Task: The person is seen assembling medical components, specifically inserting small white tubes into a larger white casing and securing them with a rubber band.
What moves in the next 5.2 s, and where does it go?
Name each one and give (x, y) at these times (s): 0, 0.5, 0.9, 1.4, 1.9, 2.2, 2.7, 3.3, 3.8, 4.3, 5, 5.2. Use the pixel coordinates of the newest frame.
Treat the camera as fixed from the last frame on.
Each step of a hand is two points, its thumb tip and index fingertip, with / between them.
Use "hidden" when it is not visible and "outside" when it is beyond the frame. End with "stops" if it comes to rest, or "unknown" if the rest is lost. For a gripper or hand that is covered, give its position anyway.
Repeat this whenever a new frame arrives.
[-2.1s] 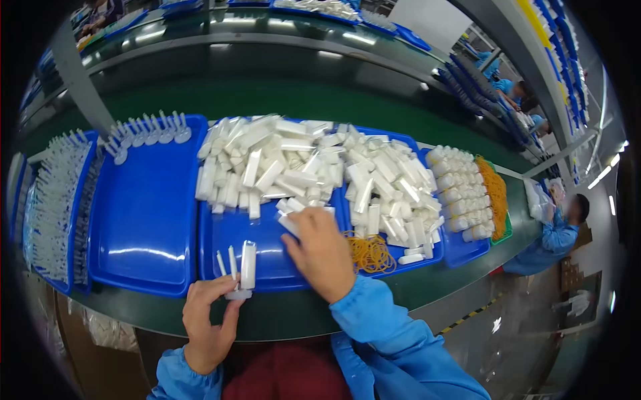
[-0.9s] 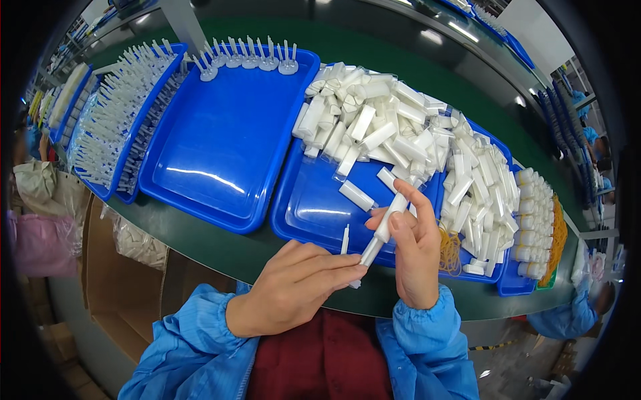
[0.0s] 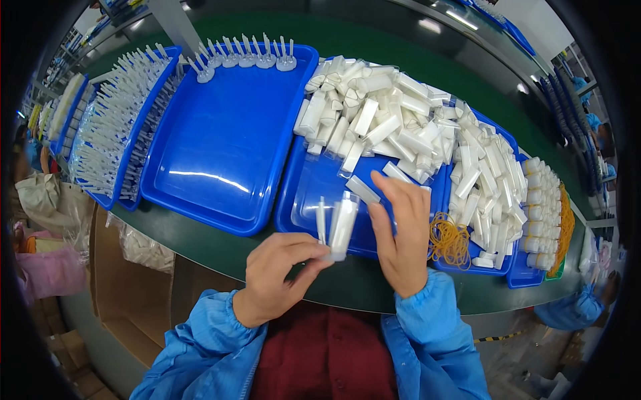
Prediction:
clear four-pronged plastic base: (333, 257) (356, 284) (357, 293) (331, 260) (354, 289) (355, 286) hidden hidden hidden hidden (337, 277) hidden
white wedge-shaped tube: (335, 225) (344, 247) (332, 236) (318, 223) (346, 252) (350, 250) (322, 280) (315, 268) (306, 243) (360, 263) (327, 241) (348, 267)
white wedge-shaped tube: (346, 226) (351, 247) (359, 252) (335, 233) (351, 251) (354, 249) (338, 253) (318, 258) (309, 231) (363, 255) (326, 233) (354, 260)
white wedge-shaped tube: (363, 190) (400, 233) (368, 281) (346, 237) (369, 271) (359, 268) (347, 264) (331, 259) (319, 236) (371, 257) (335, 236) (361, 263)
white wedge-shaped tube: (398, 175) (398, 175) (398, 175) (379, 191) (398, 249) (376, 270) (356, 270) (332, 270) (319, 249) (365, 266) (335, 245) (356, 274)
yellow rubber band: hidden hidden hidden hidden hidden hidden hidden hidden (370, 237) (375, 255) (381, 279) (340, 267)
left hand: (322, 260)/(321, 247) (337, 294)/(358, 289) (347, 292)/(357, 279) (318, 263)/(328, 254) (332, 298)/(355, 294) (335, 297)/(356, 290) (342, 314)/(350, 275) (355, 289)/(350, 277) (365, 251)/(340, 236) (378, 285)/(378, 269) (359, 245)/(366, 221) (370, 267)/(358, 191)
right hand: (372, 209)/(378, 178) (412, 198)/(397, 222) (361, 250)/(378, 261) (383, 206)/(389, 186) (399, 208)/(395, 234) (369, 238)/(381, 249) (325, 297)/(333, 269) (401, 227)/(414, 211) (381, 250)/(385, 244) (353, 293)/(370, 229) (391, 297)/(390, 225) (373, 300)/(396, 202)

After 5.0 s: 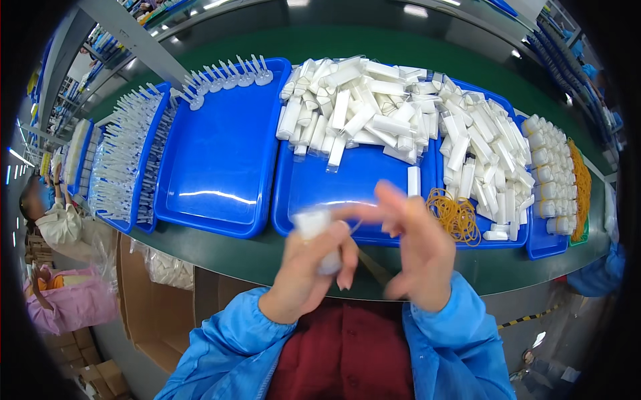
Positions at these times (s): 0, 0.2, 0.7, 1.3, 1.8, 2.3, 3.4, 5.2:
clear four-pronged plastic base: (196, 102) (196, 102) (196, 102) (196, 102) (196, 102) (196, 102) (359, 278) (365, 275)
white wedge-shaped tube: (314, 232) (338, 255) (381, 264) (552, 223) hidden hidden hidden hidden
white wedge-shaped tube: (311, 224) (343, 247) (386, 260) (554, 221) hidden hidden hidden hidden
white wedge-shaped tube: (322, 226) (352, 250) (392, 265) (557, 223) hidden hidden hidden hidden
white wedge-shaped tube: (322, 235) (348, 261) (384, 272) (554, 226) hidden hidden hidden hidden
white wedge-shaped tube: (414, 181) (414, 181) (414, 181) (414, 181) (414, 181) (369, 188) (410, 216) (382, 237)
yellow rubber band: (369, 262) (327, 255) (366, 260) (550, 223) hidden hidden hidden hidden
left hand: (343, 231)/(352, 208) (364, 254)/(334, 180) (393, 274)/(394, 199) (376, 250)/(383, 199) (373, 230)/(382, 206) (270, 174)/(274, 156) (359, 287)/(357, 269) (361, 278)/(370, 260)
right hand: (376, 278)/(367, 206) (361, 284)/(374, 184) (380, 287)/(395, 233) (552, 222)/(562, 218) (514, 205)/(520, 195) (384, 199)/(382, 182) (421, 175)/(407, 202) (436, 176)/(444, 143)

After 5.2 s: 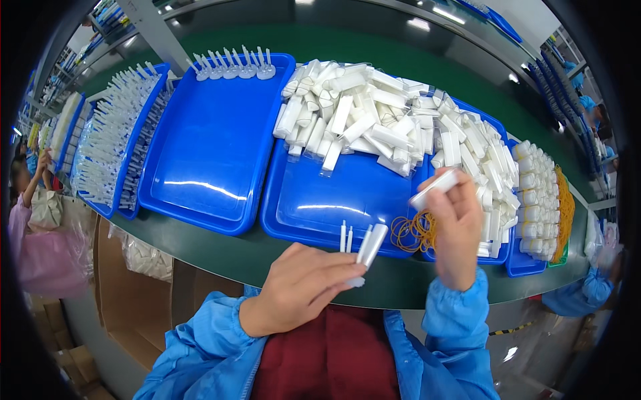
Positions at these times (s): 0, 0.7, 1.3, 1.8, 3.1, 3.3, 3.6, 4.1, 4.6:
clear four-pronged plastic base: (354, 281) (352, 282) (357, 266) (349, 244) (335, 271) (329, 255) (324, 255) (349, 288) (344, 283)
white wedge-shaped tube: (374, 245) (364, 256) (363, 236) (337, 215) (333, 232) (310, 222) (308, 217) (341, 247) hidden
white wedge-shaped tube: (434, 189) (377, 256) (373, 238) (358, 214) (338, 233) (333, 230) (326, 224) (346, 246) (353, 250)
white wedge-shaped tube: hidden hidden (450, 200) (371, 238) (358, 241) (337, 222) (339, 227) (365, 266) hidden
white wedge-shaped tube: hidden hidden hidden (396, 166) (396, 166) (385, 161) (368, 177) (383, 244) (360, 273)
left hand: (348, 283)/(360, 267) (348, 280)/(350, 255) (348, 271)/(354, 260) (343, 254)/(353, 243) (329, 272)/(329, 258) (323, 260)/(322, 249) (319, 259)/(326, 249) (330, 296)/(352, 288) (335, 290)/(336, 256)
right hand: (430, 190)/(440, 159) (364, 264)/(376, 227) (447, 212)/(458, 197) (377, 252)/(377, 224) (349, 249)/(362, 206) (386, 163)/(387, 133) (380, 184)/(381, 173) (378, 207)/(385, 229) (351, 250)/(368, 257)

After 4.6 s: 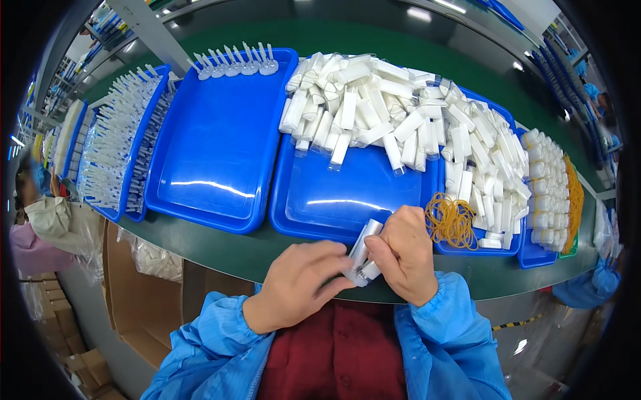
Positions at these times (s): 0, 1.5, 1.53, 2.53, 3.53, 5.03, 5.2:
clear four-pronged plastic base: (356, 279) hidden hidden hidden (343, 289) (434, 259) (544, 240)
white wedge-shaped tube: hidden (320, 254) (319, 253) (292, 214) (350, 244) (460, 267) (552, 254)
white wedge-shaped tube: (364, 245) (332, 246) (330, 243) (301, 203) (358, 241) (465, 263) (556, 252)
white wedge-shaped tube: hidden (338, 258) (337, 256) (310, 206) (365, 245) (463, 271) (553, 258)
white wedge-shaped tube: (372, 268) (326, 268) (324, 266) (303, 217) (356, 250) (455, 274) (548, 258)
yellow rubber band: hidden (445, 215) (443, 217) (370, 266) (382, 296) (454, 264) (551, 253)
left hand: (347, 285)/(347, 252) (366, 269)/(351, 254) (367, 264)/(351, 248) (332, 221)/(327, 220) (363, 253)/(387, 241) (375, 229)/(400, 197) (335, 194)/(360, 176)
right hand: (361, 245)/(379, 252) (425, 204)/(431, 200) (421, 205)/(427, 200) (461, 325)/(426, 293) (358, 318)/(358, 256) (448, 275)/(474, 250) (547, 258)/(563, 252)

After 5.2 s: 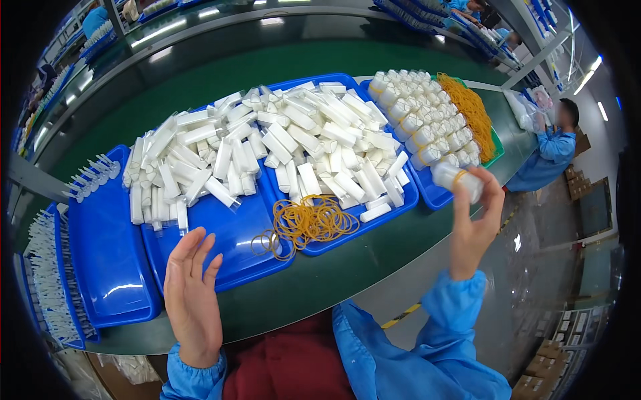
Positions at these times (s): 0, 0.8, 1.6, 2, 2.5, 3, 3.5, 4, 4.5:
clear four-pronged plastic base: (90, 187) (90, 187) (101, 248) (159, 286) (218, 316) (203, 309) (201, 308) (221, 316) (202, 318)
white wedge-shaped tube: hidden hidden (231, 223) (220, 243) (246, 233) (221, 277) (211, 281) (233, 289) hidden
white wedge-shaped tube: hidden hidden (209, 209) (209, 209) (209, 209) (209, 209) (224, 228) (230, 255) (213, 288)
left hand: (170, 263)/(197, 231) (107, 201)/(101, 189) (109, 252)/(103, 239) (172, 288)/(164, 278) (236, 316)/(228, 304) (219, 307)/(205, 302) (217, 310)/(203, 297) (232, 316)/(227, 308) (218, 314)/(199, 307)
right hand: (453, 189)/(472, 171) (390, 173)/(390, 148) (244, 240)/(236, 225) (227, 250)/(219, 234) (241, 224)/(238, 199) (224, 264)/(211, 241) (230, 222)/(220, 198) (227, 254)/(222, 219) (216, 293)/(203, 262)

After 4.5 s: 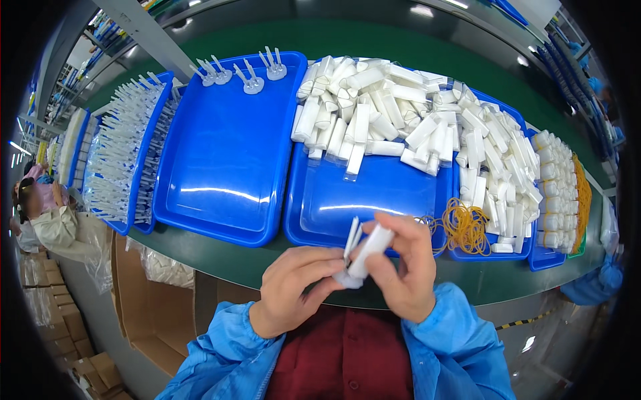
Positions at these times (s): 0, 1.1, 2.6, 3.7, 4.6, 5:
clear four-pronged plastic base: (348, 279) (360, 278) (362, 281) hidden hidden hidden
white wedge-shaped tube: hidden (343, 244) (350, 247) (347, 289) (335, 279) (330, 245)
white wedge-shaped tube: (371, 251) (350, 244) (356, 247) hidden (341, 266) (343, 231)
white wedge-shaped tube: (386, 148) (388, 218) (375, 258) hidden (351, 273) (353, 246)
white wedge-shaped tube: (356, 159) (356, 159) (392, 212) (357, 292) (343, 285) (341, 261)
left hand: (343, 276)/(340, 263) (341, 287)/(366, 280) (347, 290)/(369, 283) (372, 304)/(379, 283) (370, 287)/(357, 284) (373, 239)/(356, 235)
right hand: (365, 257)/(371, 220) (384, 219)/(387, 180) (401, 201)/(392, 176) (351, 317)/(347, 261) (429, 212)/(431, 209) (413, 223)/(421, 217)

